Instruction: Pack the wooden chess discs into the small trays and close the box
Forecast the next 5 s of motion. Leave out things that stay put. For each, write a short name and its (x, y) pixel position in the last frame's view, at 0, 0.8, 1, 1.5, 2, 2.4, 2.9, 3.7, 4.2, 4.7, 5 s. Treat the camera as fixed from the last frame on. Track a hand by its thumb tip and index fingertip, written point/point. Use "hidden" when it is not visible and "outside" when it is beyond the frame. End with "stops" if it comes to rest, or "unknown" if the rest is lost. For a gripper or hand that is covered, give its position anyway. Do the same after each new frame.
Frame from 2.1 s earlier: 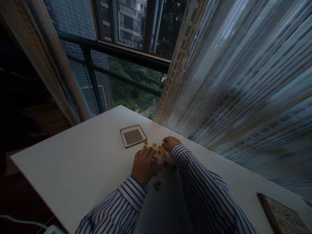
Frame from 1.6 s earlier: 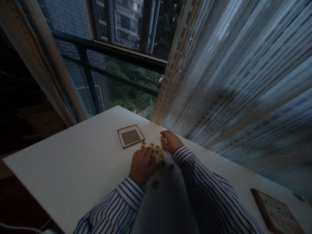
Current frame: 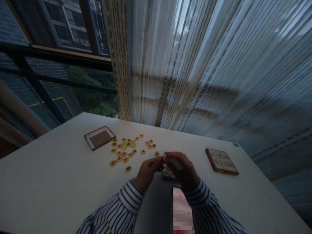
left hand: (162, 158)/(167, 161) (166, 164)/(166, 163) (165, 163)/(165, 162) (164, 162)/(163, 161) (161, 166)/(161, 163) (165, 176)/(164, 165) stops
right hand: (168, 162)/(166, 156) (166, 168)/(164, 161) (165, 167)/(162, 160) (165, 166)/(162, 162) (169, 163)/(166, 160) (170, 163)/(168, 162) (169, 165)/(167, 163) stops

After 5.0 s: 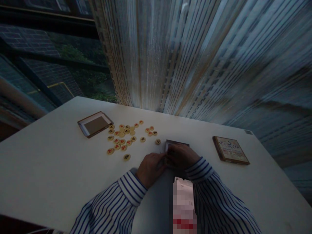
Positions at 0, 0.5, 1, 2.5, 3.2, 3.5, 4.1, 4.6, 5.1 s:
left hand: (165, 165)/(167, 155) (164, 166)/(166, 155) (165, 165)/(167, 155) (165, 165)/(167, 155) (159, 157)/(162, 156) (159, 159)/(161, 158) (156, 163)/(157, 164) (129, 151)/(130, 151) (109, 141)/(110, 138)
right hand: (169, 155)/(169, 154) (169, 156)/(169, 156) (169, 156)/(168, 157) (171, 155)/(169, 155) (175, 141)/(173, 143) (173, 145)/(171, 145) (167, 152)/(165, 153) (157, 154)/(153, 153) (145, 156)/(141, 154)

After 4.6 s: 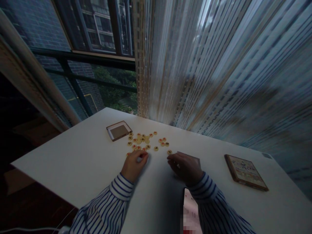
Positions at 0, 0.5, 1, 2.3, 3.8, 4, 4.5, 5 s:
round wooden chess disc with dark character: (130, 144) (129, 143) (129, 143) (135, 146) (178, 157) stops
left hand: (147, 156)/(148, 156) (131, 145)/(130, 143) (130, 145)/(129, 141) (136, 148)/(134, 143) (177, 161)/(177, 153) (178, 162)/(178, 154) (178, 158)/(176, 152) (178, 158)/(174, 153)
right hand: (171, 161)/(167, 160) (160, 162)/(157, 160) (157, 162)/(155, 159) (173, 160)/(170, 159) (184, 162)/(180, 157) (183, 163)/(179, 158) (181, 162)/(178, 159) (180, 163)/(176, 157)

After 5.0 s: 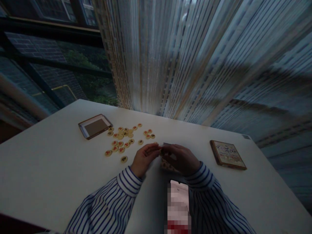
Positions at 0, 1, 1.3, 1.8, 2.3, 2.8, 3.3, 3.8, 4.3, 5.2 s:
round wooden chess disc with dark character: (162, 152) (165, 153) hidden hidden hidden hidden hidden hidden hidden (171, 160)
left hand: (160, 152)/(158, 146) (163, 153)/(160, 149) (162, 152)/(159, 149) (162, 153)/(159, 151) (160, 155)/(161, 152) stops
right hand: (164, 157)/(160, 151) (166, 158)/(165, 156) (171, 159)/(169, 157) (172, 160)/(172, 160) (172, 159)/(172, 160) (172, 160)/(172, 160) (172, 160)/(171, 160) (173, 161)/(171, 160) (172, 161)/(171, 161) (174, 156)/(174, 156)

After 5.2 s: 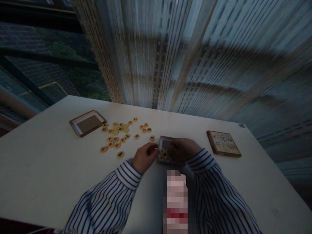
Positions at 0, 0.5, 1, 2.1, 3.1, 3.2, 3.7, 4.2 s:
left hand: (158, 150)/(158, 147) (163, 163)/(163, 146) (161, 162)/(163, 146) (158, 152)/(159, 146) (156, 151)/(157, 151) (156, 151)/(157, 152) (155, 152)/(155, 153) (137, 149)/(137, 147)
right hand: (171, 148)/(171, 148) (178, 141)/(177, 141) (177, 141)/(176, 142) (176, 141)/(175, 142) (173, 143)/(172, 143) (172, 143)/(172, 144) (170, 143)/(169, 144) (164, 144)/(165, 146)

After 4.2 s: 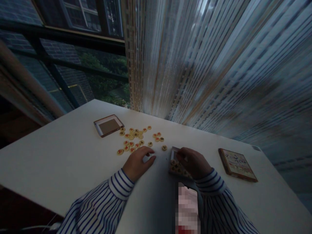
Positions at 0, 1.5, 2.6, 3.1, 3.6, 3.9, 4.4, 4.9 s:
left hand: (154, 156)/(154, 154) (132, 142)/(131, 135) (131, 140)/(130, 134) (130, 139)/(130, 135) (130, 139)/(129, 134) (130, 139)/(129, 135) (126, 139)/(128, 135) (126, 138)/(127, 135)
right hand: (179, 155)/(178, 157) (140, 138)/(143, 136) (140, 135)/(140, 132) (141, 129)/(139, 129) (141, 134)/(145, 133) (144, 136)/(147, 136) stops

